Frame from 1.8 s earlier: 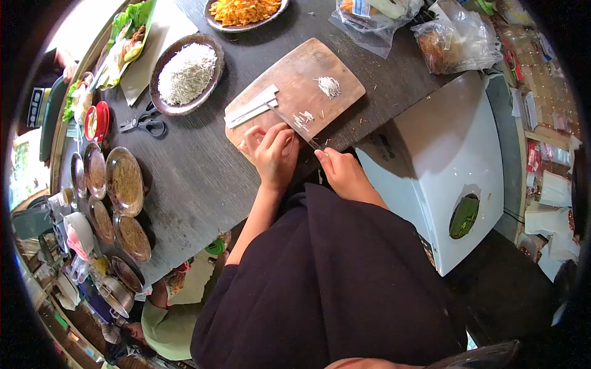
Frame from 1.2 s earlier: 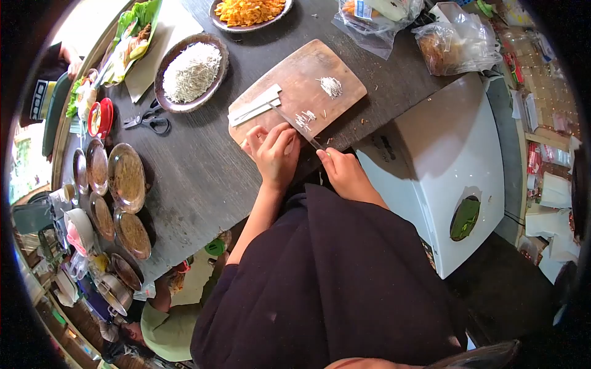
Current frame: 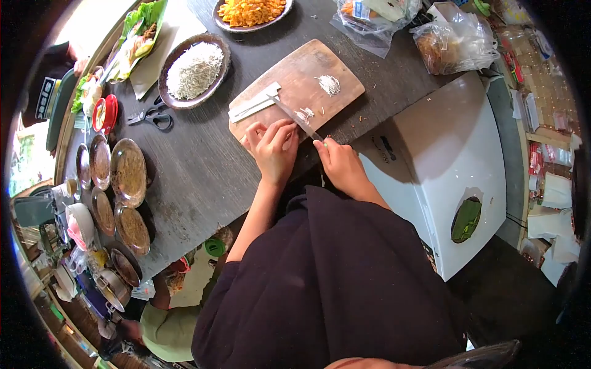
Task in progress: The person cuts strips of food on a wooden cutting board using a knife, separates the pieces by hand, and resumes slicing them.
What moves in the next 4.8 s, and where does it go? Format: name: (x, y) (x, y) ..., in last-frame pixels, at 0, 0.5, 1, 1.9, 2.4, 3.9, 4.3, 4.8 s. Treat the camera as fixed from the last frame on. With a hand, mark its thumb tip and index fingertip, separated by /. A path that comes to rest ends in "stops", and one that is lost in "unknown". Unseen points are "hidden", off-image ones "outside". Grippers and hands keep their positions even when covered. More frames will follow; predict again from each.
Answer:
kitchen knife with green handle: (300, 123) (309, 126) (331, 110) (344, 135) (348, 122) (311, 125) stops
bunch of thin white shreds: (305, 114) (305, 114) (326, 89) (329, 83) stops
left hand: (295, 130)/(293, 126) (296, 127)/(294, 125) (295, 127)/(293, 125) (289, 134)/(277, 121) (292, 136)/(286, 129) (298, 136)/(299, 127) stops
right hand: (315, 140)/(325, 152) (324, 142)/(339, 150) (343, 126)/(354, 135) (367, 144)/(376, 142) (372, 131)/(381, 128) (339, 149)/(322, 123) (336, 150)/(320, 125) (333, 151)/(317, 125)

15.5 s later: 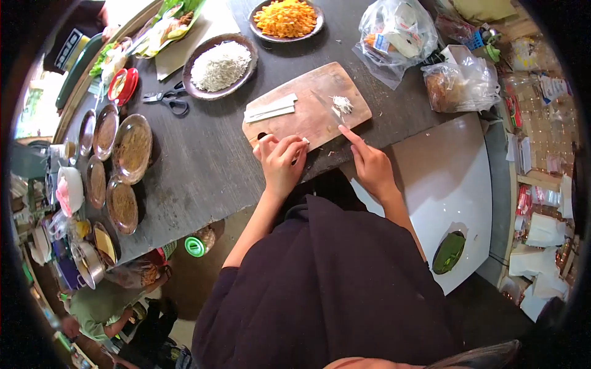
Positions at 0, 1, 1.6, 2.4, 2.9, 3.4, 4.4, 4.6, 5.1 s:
kitchen knife with green handle: (337, 118) (348, 145) (324, 158) (317, 154) (312, 152) stops
right hand: (351, 146)/(345, 122) (355, 164)/(360, 163) (336, 171)/(341, 179) (332, 173)/(337, 178) (328, 171)/(334, 174) (326, 172)/(333, 176) (324, 168)/(332, 172) (323, 164)/(331, 168) (325, 168)/(331, 173)

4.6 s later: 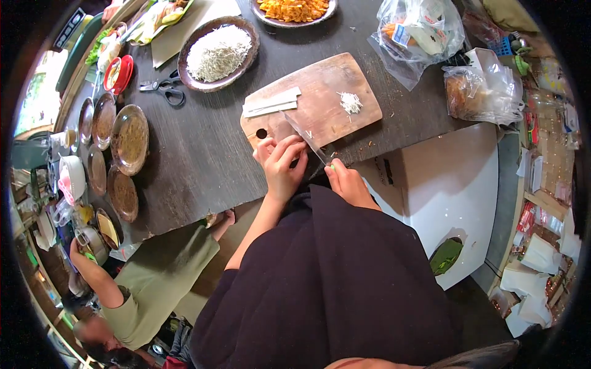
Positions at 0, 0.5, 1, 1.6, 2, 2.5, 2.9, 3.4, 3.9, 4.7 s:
kitchen knife with green handle: (313, 146) (311, 149) (309, 146) (328, 137) (325, 143) (313, 152) stops
right hand: (325, 166)/(333, 168) (326, 170)/(333, 174) (324, 165)/(331, 168) (341, 156)/(348, 164) (341, 161)/(348, 168) (329, 172)/(338, 178) stops

